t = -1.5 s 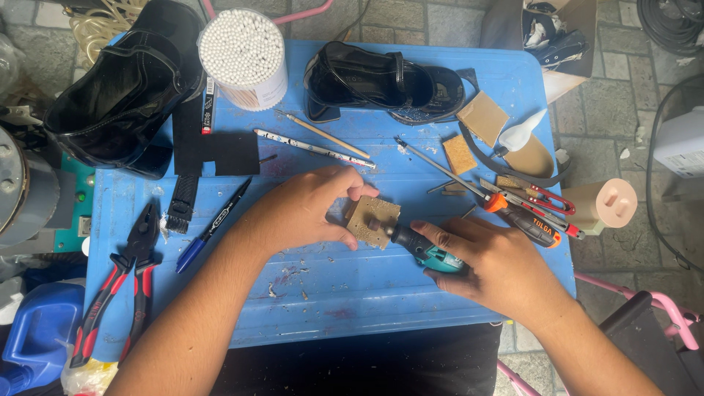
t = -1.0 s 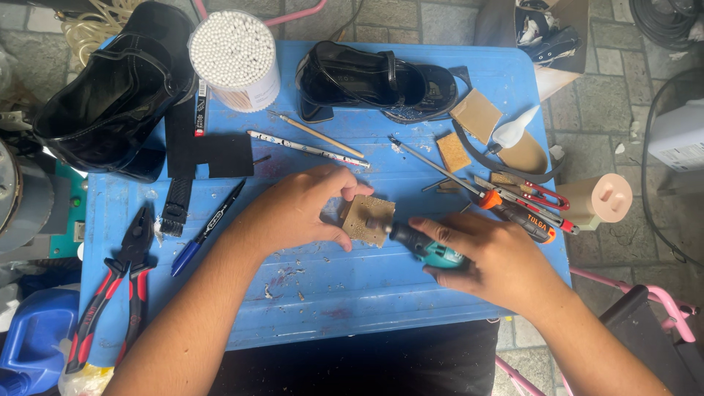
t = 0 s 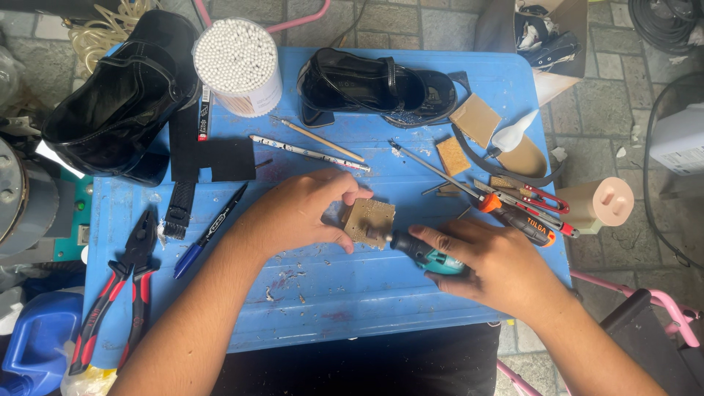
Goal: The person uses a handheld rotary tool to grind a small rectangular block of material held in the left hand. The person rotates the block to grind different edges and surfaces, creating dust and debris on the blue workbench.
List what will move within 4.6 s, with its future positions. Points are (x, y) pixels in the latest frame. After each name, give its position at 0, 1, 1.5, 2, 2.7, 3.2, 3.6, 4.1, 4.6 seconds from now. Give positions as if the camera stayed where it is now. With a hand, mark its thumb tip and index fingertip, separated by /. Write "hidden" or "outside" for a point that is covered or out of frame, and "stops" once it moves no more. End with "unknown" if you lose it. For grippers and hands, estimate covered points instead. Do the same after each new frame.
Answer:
teal and black rotary tool: (432, 255) (431, 259) (448, 246) (448, 246) (446, 236) (435, 231) (435, 232) (430, 243) (432, 232)
left hand: (354, 254)/(366, 196) (350, 241)/(366, 194) (365, 250)/(368, 184) (357, 239)/(382, 181) (356, 247)/(367, 186) (347, 250)/(364, 196) stops
right hand: (437, 282)/(414, 229) (434, 282)/(412, 229) (442, 276)/(436, 218) (441, 277)/(441, 216) (439, 266)/(438, 207) (432, 260)/(421, 201) (431, 256)/(423, 204) (430, 269)/(417, 217) (431, 261)/(423, 207)

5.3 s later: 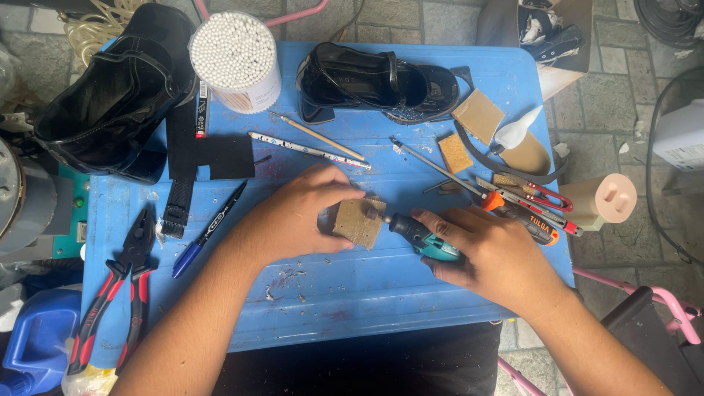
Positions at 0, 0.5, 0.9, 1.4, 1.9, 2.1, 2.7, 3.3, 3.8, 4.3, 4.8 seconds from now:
small tan square block: (359, 221) (360, 221) (358, 223) (360, 219) (359, 222) (360, 222) (360, 220) (362, 220) (366, 204) stops
left hand: (349, 251)/(362, 198) (349, 251)/(363, 196) (350, 252)/(362, 197) (348, 250)/(363, 196) (348, 252)/(364, 198) (349, 251)/(364, 198) (346, 248)/(366, 195) (346, 248)/(365, 197) (354, 229)/(367, 179) stops
right hand: (430, 268)/(418, 214) (431, 276)/(413, 224) (426, 262)/(417, 210) (429, 279)/(407, 228) (425, 267)/(413, 215) (426, 272)/(411, 222) (430, 267)/(420, 216) (434, 283)/(416, 224) (431, 263)/(420, 204) (429, 256)/(418, 203) (432, 262)/(416, 211)

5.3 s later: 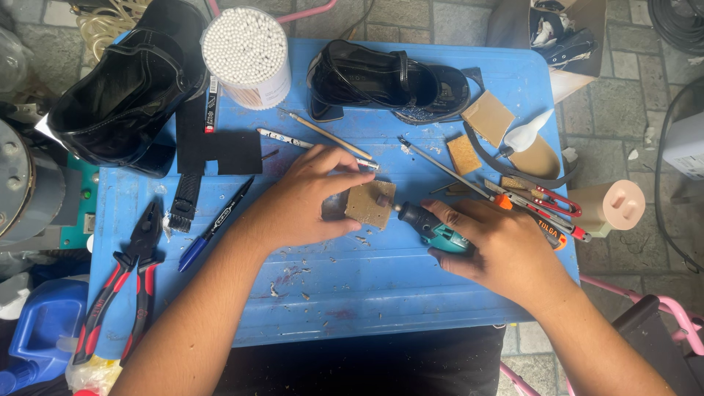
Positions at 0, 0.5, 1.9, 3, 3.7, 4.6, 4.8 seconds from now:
teal and black rotary tool: (438, 231) (433, 238) (430, 245) (433, 250) (433, 232) (429, 232) (428, 236)
left hand: (357, 230)/(371, 180) (354, 230)/(370, 180) (354, 232)/(373, 179) (355, 234)/(374, 178) (354, 229)/(369, 174) (354, 231)/(372, 151) (354, 229)/(369, 151)
right hand: (436, 258)/(426, 205) (435, 260)/(421, 213) (433, 270)/(414, 219) (438, 274)/(416, 224) (430, 256)/(419, 204) (427, 260)/(414, 206) (428, 262)/(412, 208)

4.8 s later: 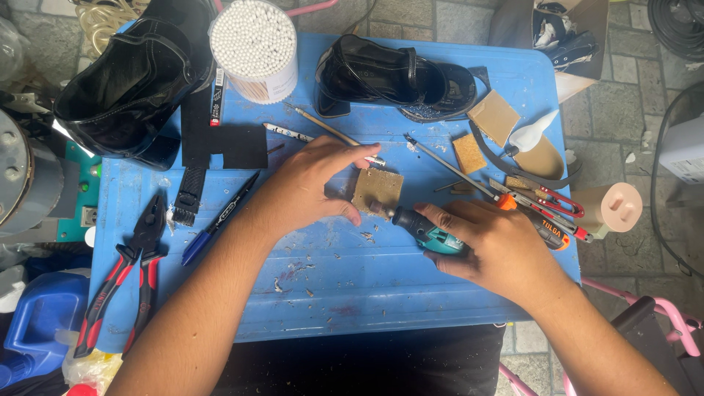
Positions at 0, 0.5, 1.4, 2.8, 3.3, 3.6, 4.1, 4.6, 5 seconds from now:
teal and black rotary tool: (433, 234) (440, 235) (440, 232) (455, 239) (441, 232) (443, 239) (444, 241) (439, 240) (434, 251)
small tan square block: (377, 192) (376, 193) (377, 207) (373, 197) (377, 194) (380, 192) (375, 196) (378, 201) (378, 202)
left hand: (360, 226)/(378, 148) (360, 224)/(377, 160) (358, 236)/(383, 163) (358, 232)/(381, 175) (372, 197)/(379, 167) (371, 194)/(387, 165) (371, 201)/(385, 174) (379, 202)/(396, 179) (380, 200)/(396, 178)
right hand: (432, 260)/(418, 206) (442, 260)/(426, 209) (435, 257)/(427, 205) (448, 268)/(442, 209) (436, 258)/(428, 204) (440, 267)/(428, 212) (443, 268)/(426, 214) (439, 266)/(421, 213) (443, 278)/(415, 227)

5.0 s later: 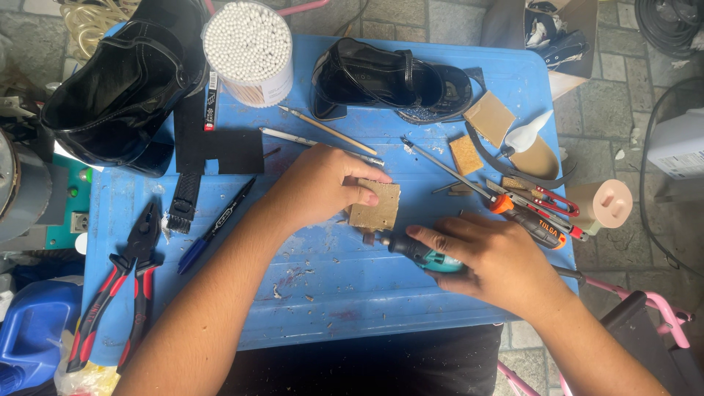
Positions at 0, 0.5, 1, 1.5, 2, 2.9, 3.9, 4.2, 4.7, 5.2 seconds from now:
teal and black rotary tool: (431, 253) (435, 245) (431, 254) (435, 241) (433, 257) (433, 243) (432, 240) (428, 250) (431, 243) (455, 243)
left hand: (375, 203)/(391, 180) (374, 201)/(392, 180) (374, 201)/(389, 177) (375, 200)/(388, 178) (376, 198)/(387, 176) (377, 196)/(385, 178) (378, 196)/(385, 180) (377, 196)/(384, 179) (378, 197)/(384, 180) (373, 175)/(385, 166)
right hand: (440, 279)/(412, 229) (438, 270)/(418, 217) (440, 281)/(411, 229) (434, 266)/(420, 215) (443, 284)/(414, 233) (441, 265)/(413, 215) (435, 266)/(413, 213) (437, 276)/(408, 225) (435, 268)/(413, 216) (450, 270)/(444, 216)

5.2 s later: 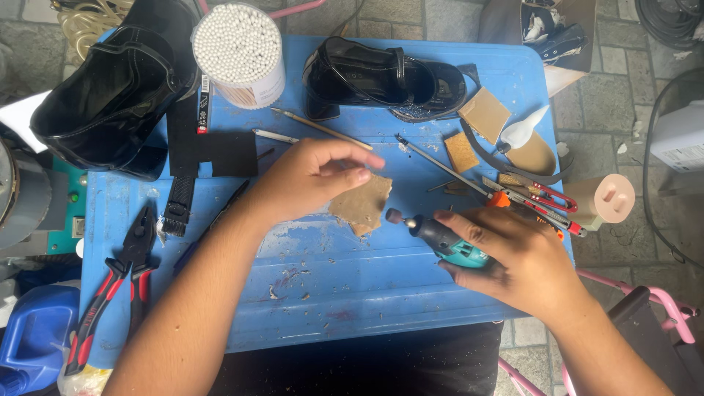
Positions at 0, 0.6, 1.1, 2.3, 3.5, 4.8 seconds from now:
teal and black rotary tool: (453, 243) (459, 235) (451, 230) (439, 248) (444, 240) (449, 233)
small tan square block: (361, 201) (370, 202) (374, 209) (373, 210) (374, 212) (375, 203)
left hand: (370, 176)/(382, 166) (369, 174)/(381, 174) (378, 186)/(390, 187) (373, 184)/(386, 187) (376, 187)/(388, 190) (372, 178)/(384, 179)
right hand: (448, 270)/(441, 216) (449, 262)/(449, 203) (445, 255)/(442, 198) (438, 272)/(425, 219) (442, 263)/(433, 208) (445, 256)/(441, 202)

